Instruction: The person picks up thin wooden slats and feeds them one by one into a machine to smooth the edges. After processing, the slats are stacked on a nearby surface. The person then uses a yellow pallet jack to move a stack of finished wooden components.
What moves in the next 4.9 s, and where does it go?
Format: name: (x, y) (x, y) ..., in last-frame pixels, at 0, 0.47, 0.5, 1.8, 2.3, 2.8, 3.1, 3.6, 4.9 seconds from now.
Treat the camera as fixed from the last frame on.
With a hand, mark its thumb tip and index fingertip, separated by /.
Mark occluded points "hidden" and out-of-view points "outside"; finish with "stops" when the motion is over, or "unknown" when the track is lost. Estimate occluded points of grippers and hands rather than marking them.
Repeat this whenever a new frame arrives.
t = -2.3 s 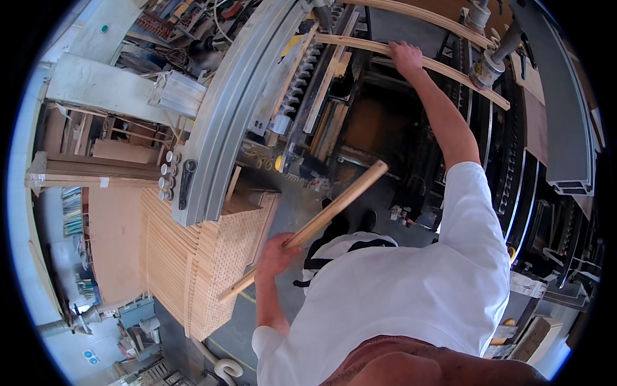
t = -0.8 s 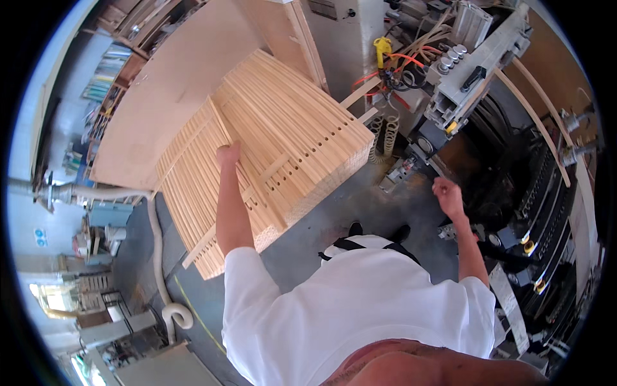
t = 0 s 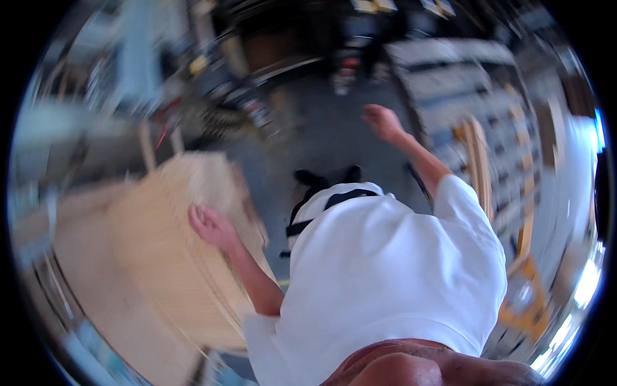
thin wooden slat: outside outside outside outside (265, 34) (255, 83) (246, 112) (246, 156) (177, 278)
thin wooden slat: hidden (486, 186) (484, 188) outside outside outside outside outside outside
left hand: (204, 207)/(192, 206) (306, 152)/(302, 146) (309, 149)/(305, 143) outside (299, 52)/(294, 42) (271, 107)/(260, 101) (265, 129)/(255, 125) (261, 178)/(250, 179) (164, 268)/(172, 272)
right hand: (367, 119)/(365, 110) (477, 183)/(481, 180) (477, 189)/(480, 186) (407, 7)/outside outside outside outside outside (322, 75)/(322, 72)

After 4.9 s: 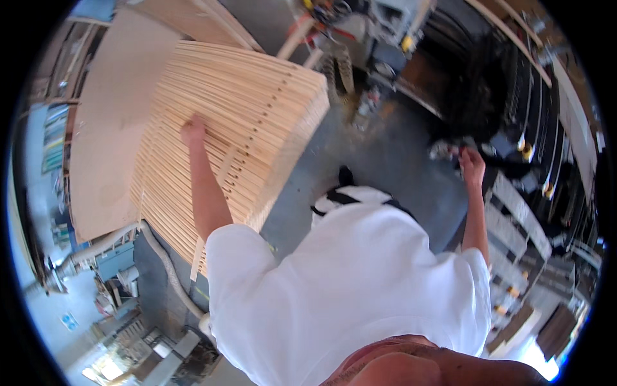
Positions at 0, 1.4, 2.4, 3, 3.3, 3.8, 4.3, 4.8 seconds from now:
thin wooden slat: (516, 37) (516, 37) (512, 39) (483, 66) (438, 84) (355, 159) (185, 198) (183, 158)
thin wooden slat: hidden (446, 314) (534, 128) (495, 8) (493, 5) (479, 4) (518, 49) (518, 49)
left hand: (199, 114)/(199, 125) (307, 94)/(293, 75) (477, 63)/(478, 56) (434, 112)/(430, 98) (394, 124)/(388, 112) (335, 191)/(322, 182) (207, 223)/(205, 218) (177, 148)/(181, 159)
right hand: (464, 152)/(464, 149) (452, 312)/(457, 312) (533, 133)/(538, 116) (462, 8)/(462, 3) (458, 3)/outside (459, 3)/outside (445, 4)/(447, 1) (439, 104)/(440, 99)

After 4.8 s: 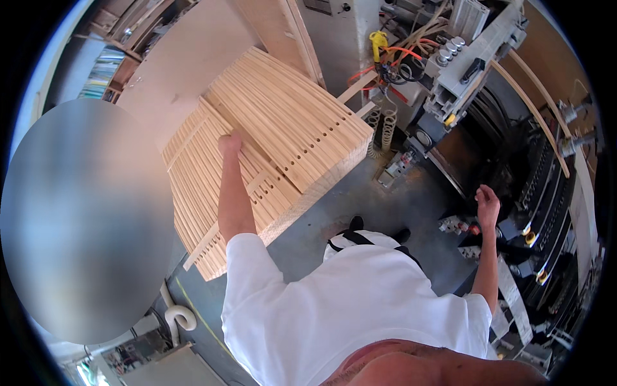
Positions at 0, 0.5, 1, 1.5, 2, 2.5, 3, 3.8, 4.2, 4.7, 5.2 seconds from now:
thin wooden slat: (539, 114) (539, 114) (539, 114) (539, 114) (539, 114) (538, 118) (517, 169) (454, 175) (397, 214) (223, 191) (238, 152)
thin wooden slat: hidden hidden (414, 372) (411, 367) (465, 343) (532, 263) (534, 138) (527, 107) (527, 109) (532, 106) (532, 106)
left hand: (239, 131)/(237, 142) (266, 144)/(261, 138) (397, 229)/(399, 223) (425, 234)/(427, 230) (506, 135)/(507, 123) (524, 128)/(525, 119) (490, 201)/(492, 191) (421, 195)/(415, 185) (365, 239)/(357, 229) (229, 227)/(231, 226) (233, 139)/(230, 150)
right hand: (480, 190)/(482, 186) (468, 245)/(471, 240) (427, 361)/(431, 362) (411, 365)/(412, 366) (464, 342)/(477, 339) (527, 278)/(540, 267) (530, 137)/(530, 124) (523, 104)/(522, 101) (524, 104)/(524, 100) (498, 105)/(499, 100) (456, 188)/(456, 184)

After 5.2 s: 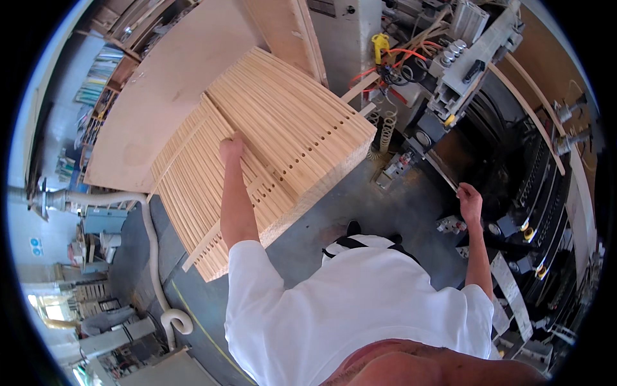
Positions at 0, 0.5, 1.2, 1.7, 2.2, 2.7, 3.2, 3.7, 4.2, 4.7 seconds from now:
thin wooden slat: (532, 113) (532, 113) (532, 113) (532, 113) (532, 113) (526, 126) (489, 184) (447, 187) (408, 198) (272, 201)
thin wooden slat: hidden hidden (421, 375) (414, 371) (455, 354) (540, 254) (531, 135) (526, 112) stops
left hand: (240, 133)/(236, 145) (295, 187)/(284, 162) (357, 181)/(351, 159) (436, 226)/(440, 215) (503, 144)/(507, 131) (522, 130)/(526, 124) (494, 205)/(500, 199) (444, 197)/(445, 184) (402, 212)/(396, 200) (266, 239)/(261, 228)
right hand: (460, 189)/(460, 185) (461, 253)/(462, 249) (440, 356)/(445, 356) (417, 370)/(419, 371) (455, 352)/(464, 352) (538, 265)/(550, 254) (526, 132)/(526, 118) (520, 106)/(520, 102) (521, 106)/(520, 101) (506, 97)/(508, 93)

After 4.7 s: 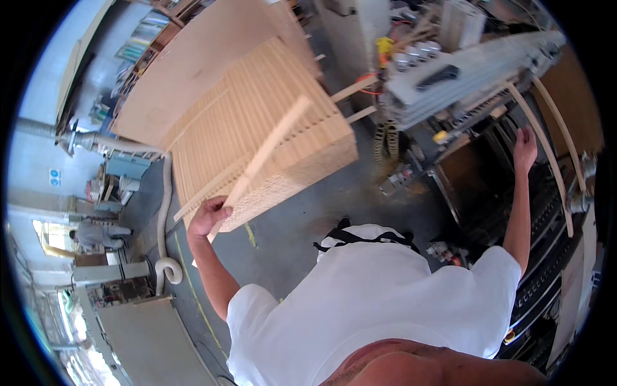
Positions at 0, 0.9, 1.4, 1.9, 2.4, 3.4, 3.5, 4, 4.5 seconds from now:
thin wooden slat: (245, 180) (235, 135) hidden hidden hidden hidden hidden hidden hidden
thin wooden slat: (550, 152) (550, 152) (550, 152) (550, 152) (550, 152) (499, 208) (489, 213) (447, 210) (410, 202)
thin wooden slat: (356, 385) (356, 385) (356, 385) (355, 382) outside (546, 210) (544, 188) (547, 153) (546, 149)
left hand: (232, 210)/(234, 201) (239, 115)/(236, 117) (315, 183)/(319, 175) (390, 240)/(395, 236) (479, 218)/(482, 213) (488, 235)/(496, 230) (479, 241)/(487, 236) (436, 226)/(443, 216) (399, 215)/(401, 201)
right hand: (521, 131)/(526, 127) (428, 254)/(431, 251) (423, 327)/(430, 328) (351, 385)/(358, 385) outside (542, 221)/(547, 204) (541, 194)/(544, 178) (546, 153)/(546, 148) (545, 152)/(544, 147)

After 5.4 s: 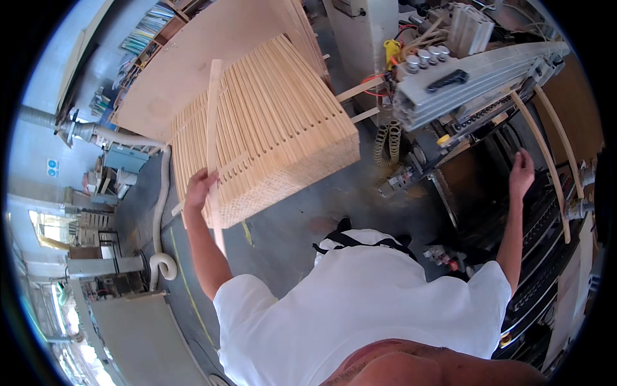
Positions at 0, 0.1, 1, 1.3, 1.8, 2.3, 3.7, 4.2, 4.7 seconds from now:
thin wooden slat: (212, 159) (211, 159) (236, 129) (238, 134) hidden hidden hidden hidden hidden
left hand: (217, 175)/(218, 173) (218, 150)/(218, 152) (269, 183)/(261, 158) (268, 180)/(261, 157) (289, 254)/(299, 240) (287, 314)/(299, 311) outside (233, 383)/outside (244, 362)/(259, 374)
right hand: (518, 154)/(520, 150) (492, 164)/(493, 159) (391, 268)/(394, 264) (370, 284)/(374, 280) (302, 307)/(306, 306) (249, 331)/(253, 332) (209, 345)/(209, 342) outside outside/(280, 385)

